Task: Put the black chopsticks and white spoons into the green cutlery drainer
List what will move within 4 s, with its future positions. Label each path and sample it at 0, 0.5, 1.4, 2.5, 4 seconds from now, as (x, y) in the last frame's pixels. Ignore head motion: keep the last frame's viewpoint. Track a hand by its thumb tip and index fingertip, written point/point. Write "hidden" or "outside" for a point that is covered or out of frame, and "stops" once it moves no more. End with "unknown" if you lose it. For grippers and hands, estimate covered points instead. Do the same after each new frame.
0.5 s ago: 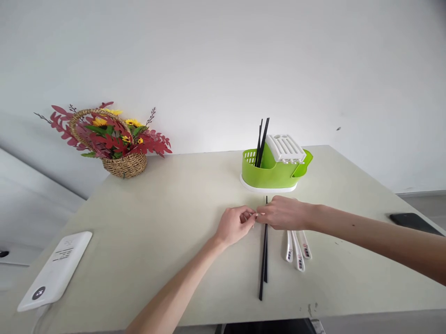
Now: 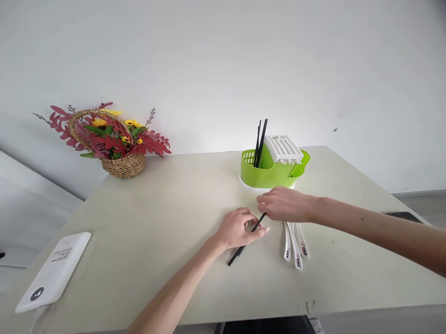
pair of black chopsticks: (250, 235) (252, 216) (251, 204) (261, 201) (266, 137)
left hand: (267, 229)/(258, 230) (259, 215)/(249, 227) (251, 215)/(254, 221) (257, 216)/(268, 223) (233, 195)/(236, 199)
right hand: (270, 206)/(272, 214) (266, 197)/(271, 199) (247, 191)/(255, 201) (258, 184)/(276, 201) (279, 100)/(282, 109)

